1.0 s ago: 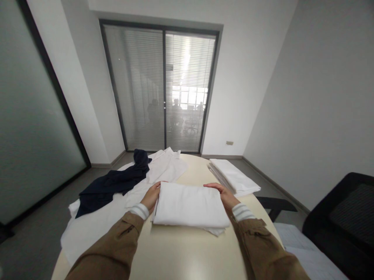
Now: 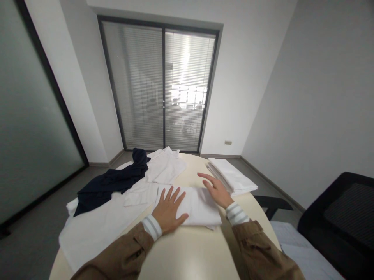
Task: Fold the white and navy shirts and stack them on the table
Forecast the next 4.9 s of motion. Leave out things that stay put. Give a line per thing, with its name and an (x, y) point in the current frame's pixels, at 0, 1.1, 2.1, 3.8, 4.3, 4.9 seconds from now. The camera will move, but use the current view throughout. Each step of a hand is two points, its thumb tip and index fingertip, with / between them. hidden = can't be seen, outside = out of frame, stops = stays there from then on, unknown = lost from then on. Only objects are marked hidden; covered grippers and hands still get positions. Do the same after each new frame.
folded white shirt: (190, 206) (186, 206) (186, 200) (229, 169) (231, 170) (232, 172)
left hand: (186, 216)/(186, 194) (167, 190)/(162, 180) (163, 181)/(163, 177) (170, 202)/(170, 193) (170, 201)/(170, 193) (137, 181)/(136, 175)
right hand: (202, 183)/(196, 177) (201, 191)/(202, 189) (208, 194)/(204, 187) (243, 169)/(255, 167) unknown

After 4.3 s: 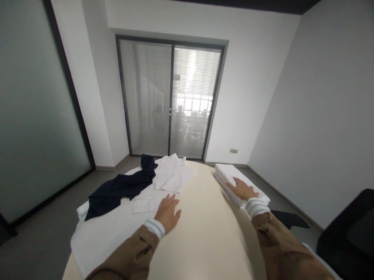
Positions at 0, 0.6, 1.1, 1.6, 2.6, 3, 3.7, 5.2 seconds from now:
navy short-sleeved shirt: (122, 187) (121, 188) (125, 187) (152, 201) (155, 206) (172, 200) (179, 207) (178, 206)
left hand: (179, 211)/(179, 203) (146, 188)/(145, 182) (158, 184)/(161, 179) (188, 212)/(194, 202) (183, 199)/(183, 189) unknown

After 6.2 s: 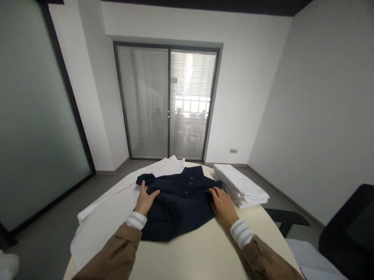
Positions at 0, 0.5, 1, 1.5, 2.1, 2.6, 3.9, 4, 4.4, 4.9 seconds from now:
navy short-sleeved shirt: (177, 204) (176, 212) (180, 213) (181, 214) (183, 217) (182, 215) (185, 217) (186, 219) (189, 220) (193, 223)
left hand: (158, 188)/(143, 180) (168, 203)/(164, 195) (174, 198)/(159, 180) (168, 193)/(161, 179) (167, 194)/(165, 183) (179, 210)/(180, 215) (199, 227)/(196, 246) (202, 238)/(204, 264) (187, 236)/(189, 213) (178, 218)/(179, 209)
right hand: (209, 201)/(207, 192) (201, 209)/(199, 209) (207, 206)/(205, 204) (202, 214)/(198, 212) (209, 204)/(203, 194) (210, 206)/(207, 194) (213, 209)/(214, 210) (218, 213)/(214, 210) (217, 216)/(214, 210) unknown

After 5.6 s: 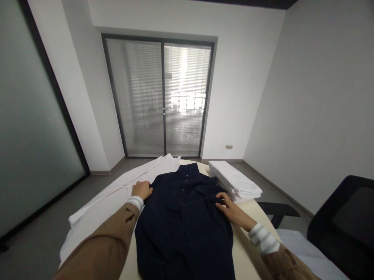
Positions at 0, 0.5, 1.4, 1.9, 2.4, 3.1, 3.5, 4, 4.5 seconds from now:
navy short-sleeved shirt: (185, 217) (177, 216) (182, 218) (184, 220) (183, 219) (177, 212) (175, 210) (175, 208) (175, 205)
left hand: (153, 188)/(149, 187) (140, 178)/(134, 177) (195, 260)/(201, 241) outside/(201, 233) (189, 239)/(195, 214) (191, 243)/(195, 216) (189, 243)/(195, 215) (189, 242)/(195, 214) (191, 239)/(195, 213)
right hand: (218, 204)/(215, 198) (214, 205)/(217, 193) (213, 200)/(211, 200) (223, 223)/(223, 215) (213, 211)/(215, 200) (203, 180)/(205, 181) (196, 182)/(200, 184) (197, 173)/(202, 181) (195, 177)/(199, 173)

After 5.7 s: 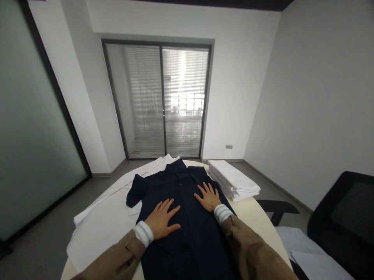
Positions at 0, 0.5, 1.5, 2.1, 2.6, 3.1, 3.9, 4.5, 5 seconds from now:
left hand: (180, 228)/(180, 207) (153, 196)/(150, 187) (139, 188)/(137, 182) (138, 183)/(136, 183) (132, 184)/(127, 185) (127, 182)/(121, 178) (142, 170)/(135, 166) (166, 200)/(166, 190) (164, 190)/(165, 186)
right hand: (195, 194)/(199, 186) (180, 216)/(185, 214) outside/(145, 268) (165, 250)/(158, 220) (170, 223)/(165, 203) (173, 224)/(167, 205) unknown

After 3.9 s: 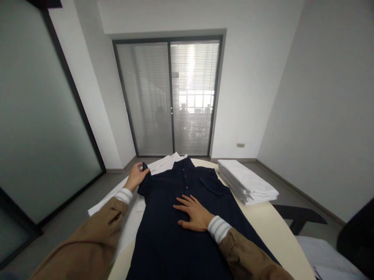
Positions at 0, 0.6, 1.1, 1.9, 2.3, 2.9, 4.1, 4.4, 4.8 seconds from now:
navy short-sleeved shirt: (188, 215) (190, 214) (189, 214) (188, 215) (191, 217) (197, 214) (194, 215) (199, 217) (201, 219)
left hand: (150, 168)/(143, 164) (174, 200)/(173, 189) (172, 190)/(172, 185) (159, 184)/(163, 180) (166, 187)/(171, 178) (181, 186)/(185, 175) (162, 237)/(165, 228) (192, 221)/(196, 217) outside/(217, 271)

